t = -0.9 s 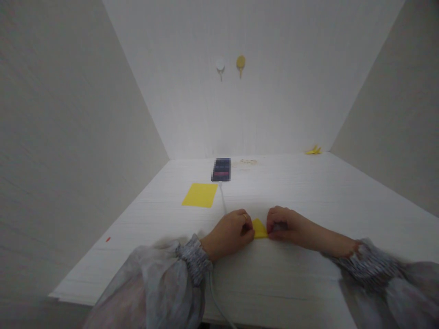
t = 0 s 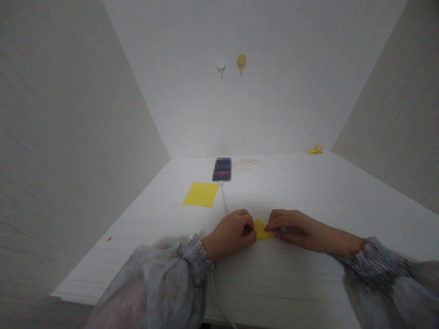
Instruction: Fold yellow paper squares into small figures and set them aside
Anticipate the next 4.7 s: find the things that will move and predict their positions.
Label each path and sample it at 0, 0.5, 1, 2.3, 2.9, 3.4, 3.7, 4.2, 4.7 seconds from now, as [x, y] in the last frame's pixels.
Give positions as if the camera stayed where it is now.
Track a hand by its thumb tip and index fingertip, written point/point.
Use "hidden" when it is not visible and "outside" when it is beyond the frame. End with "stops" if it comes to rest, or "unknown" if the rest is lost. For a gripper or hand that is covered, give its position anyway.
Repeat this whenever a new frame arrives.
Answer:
right hand: [277, 235]/[268, 236] [281, 244]/[273, 245] [282, 242]/[274, 248] [281, 241]/[272, 250] [283, 242]/[278, 251] [284, 246]/[267, 242] [276, 246]/[264, 243] [283, 243]/[282, 252] [284, 244]/[282, 251]

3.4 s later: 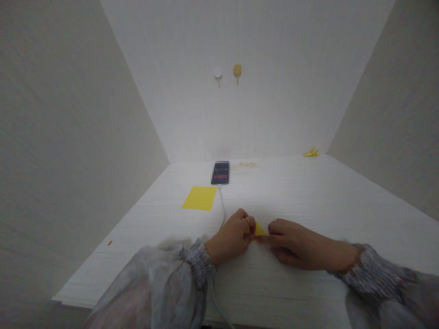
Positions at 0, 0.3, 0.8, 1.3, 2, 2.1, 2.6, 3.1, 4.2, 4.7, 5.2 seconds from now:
folded yellow paper figure: [258, 230] [260, 232] [259, 234] [259, 235] [262, 233] [260, 231] [263, 240] stops
left hand: [251, 236]/[255, 235] [253, 236]/[256, 234] [252, 237]/[253, 236] [255, 243]/[253, 236] [255, 231]/[259, 234] [254, 229]/[260, 231] [261, 239]/[264, 239] [260, 241]/[263, 240] [259, 244]/[261, 245] [261, 248]/[262, 243] [260, 248]/[265, 239]
right hand: [277, 250]/[262, 247] [270, 251]/[259, 247] [277, 248]/[276, 256] [278, 249]/[276, 255] [279, 252]/[272, 255] [276, 261]/[269, 264] [277, 252]/[264, 241] [273, 248]/[268, 251] [267, 234]/[266, 241] [265, 235]/[264, 240] [263, 233]/[265, 239]

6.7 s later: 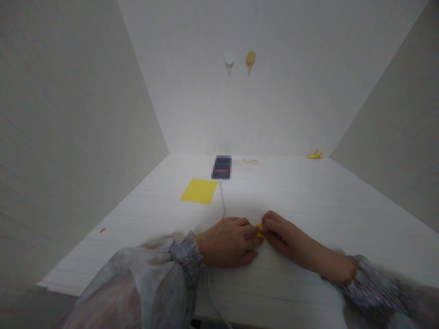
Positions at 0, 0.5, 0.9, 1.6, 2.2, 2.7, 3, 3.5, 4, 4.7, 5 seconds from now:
left hand: [258, 256]/[264, 243] [261, 258]/[264, 242] [253, 256]/[259, 244] [251, 251]/[259, 247] [252, 251]/[257, 251] [259, 239]/[264, 239] [258, 235]/[255, 228] [263, 239]/[257, 227] [262, 240]/[258, 228] [262, 240]/[255, 223] [264, 237]/[255, 224]
right hand: [266, 232]/[266, 240] [281, 251]/[265, 249] [282, 253]/[266, 248] [284, 248]/[268, 244] [281, 246]/[270, 248] [272, 240]/[261, 240] [262, 234]/[258, 238] [262, 232]/[262, 233] [261, 250]/[264, 247] [264, 226]/[263, 230] [262, 230]/[259, 222]

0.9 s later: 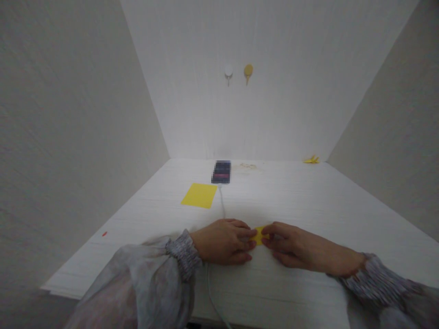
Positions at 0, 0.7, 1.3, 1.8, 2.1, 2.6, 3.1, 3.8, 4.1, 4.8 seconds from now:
left hand: [250, 260]/[257, 248] [248, 255]/[257, 250] [249, 255]/[254, 254] [256, 243]/[262, 243] [256, 239]/[252, 232] [260, 243]/[255, 231] [260, 244]/[255, 231] [259, 243]/[253, 227] [261, 240]/[253, 227] [262, 241]/[252, 230]
right hand: [279, 256]/[263, 252] [281, 251]/[265, 248] [277, 250]/[267, 252] [269, 243]/[259, 243] [260, 237]/[256, 242] [260, 235]/[259, 237] [258, 254]/[262, 251] [262, 229]/[261, 233] [260, 234]/[257, 226] [259, 236]/[259, 227]

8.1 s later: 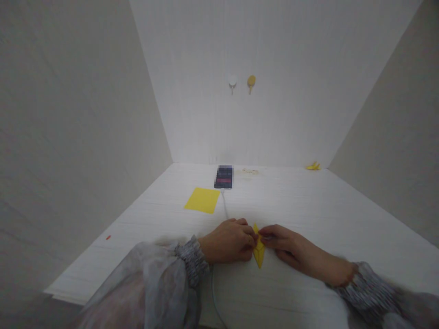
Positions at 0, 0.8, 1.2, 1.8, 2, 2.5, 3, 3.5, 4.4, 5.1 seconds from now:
folded yellow paper figure: [259, 246] [257, 248] [259, 247] [260, 248] [260, 248] [252, 217] [246, 208] [245, 207] [250, 215] [249, 223]
left hand: [251, 252]/[256, 250] [252, 255]/[258, 251] [251, 250]/[256, 252] [258, 253]/[258, 251] [259, 250]/[259, 244] [255, 219]/[248, 210] [248, 211]/[237, 201] [244, 202]/[240, 204] [245, 218]/[248, 205] [246, 218]/[251, 214]
right hand: [274, 250]/[258, 246] [275, 255]/[256, 249] [275, 252]/[261, 254] [264, 249]/[259, 249] [265, 246]/[261, 248] [257, 210]/[254, 214] [257, 206]/[254, 202] [251, 216]/[250, 203] [261, 212]/[254, 207] [263, 230]/[252, 229]

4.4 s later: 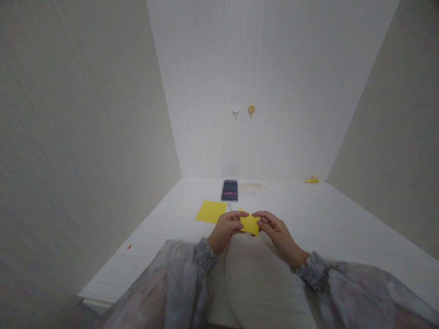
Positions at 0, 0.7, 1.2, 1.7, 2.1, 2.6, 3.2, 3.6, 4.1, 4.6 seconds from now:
folded yellow paper figure: [250, 224] [248, 230] [251, 238] [252, 236] [251, 230] [251, 234] [251, 228] [249, 229] [251, 236] [254, 235]
left hand: [245, 227]/[248, 215] [246, 226]/[250, 223] [254, 233]/[257, 230] [253, 235]/[256, 229] [255, 235]/[258, 228] [255, 243]/[258, 231] [257, 243]/[259, 218] [259, 241]/[262, 224] [258, 244]/[259, 232] [252, 222]/[262, 228]
right hand: [258, 221]/[253, 217] [261, 237]/[251, 236] [259, 241]/[252, 245] [260, 238]/[255, 239] [260, 233]/[260, 239] [257, 236]/[252, 231] [257, 231]/[250, 225] [255, 230]/[249, 226] [257, 231]/[247, 224] [259, 229]/[250, 224]

